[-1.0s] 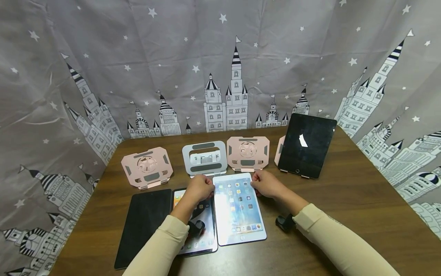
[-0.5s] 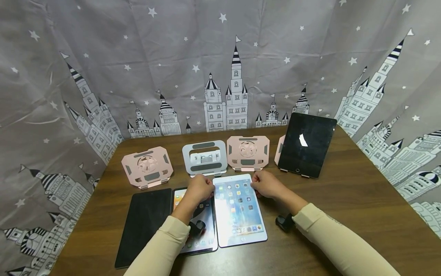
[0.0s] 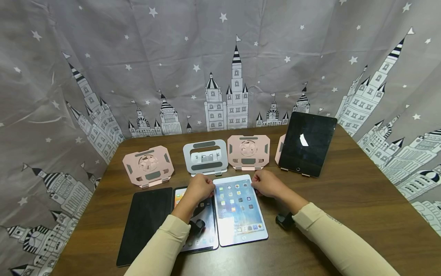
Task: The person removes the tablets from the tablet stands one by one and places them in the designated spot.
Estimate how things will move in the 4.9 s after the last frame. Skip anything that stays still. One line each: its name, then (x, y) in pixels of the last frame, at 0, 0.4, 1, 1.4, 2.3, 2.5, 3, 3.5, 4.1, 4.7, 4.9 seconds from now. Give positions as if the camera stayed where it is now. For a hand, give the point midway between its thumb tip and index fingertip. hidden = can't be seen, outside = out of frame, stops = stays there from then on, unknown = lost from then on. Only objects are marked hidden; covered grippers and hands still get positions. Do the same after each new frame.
black tablet with dark screen: (307, 144) (307, 144) (307, 144) (307, 144) (307, 144) (307, 144) (307, 144) (308, 145) (307, 142) (298, 153) (296, 158)
left hand: (214, 190) (215, 188) (243, 166) (264, 146) (287, 123) (290, 122) (292, 123) (290, 125) (287, 125) (277, 136) (275, 141)
right hand: (254, 186) (256, 185) (284, 172) (312, 159) (337, 133) (337, 131) (336, 130) (337, 132) (336, 130) (327, 137) (324, 140)

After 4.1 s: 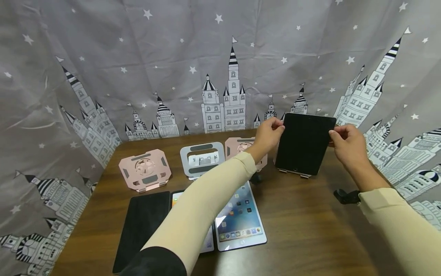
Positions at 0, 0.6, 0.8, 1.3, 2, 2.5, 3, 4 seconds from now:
black tablet with dark screen: (305, 144) (296, 155) (294, 160) (290, 173) (284, 186) (283, 193) (282, 201) (281, 206)
left hand: (285, 127) (275, 138) (273, 143) (268, 154) (260, 168) (257, 176) (255, 182) (251, 190)
right hand: (334, 131) (325, 138) (322, 142) (314, 151) (303, 161) (299, 168) (296, 174) (292, 183)

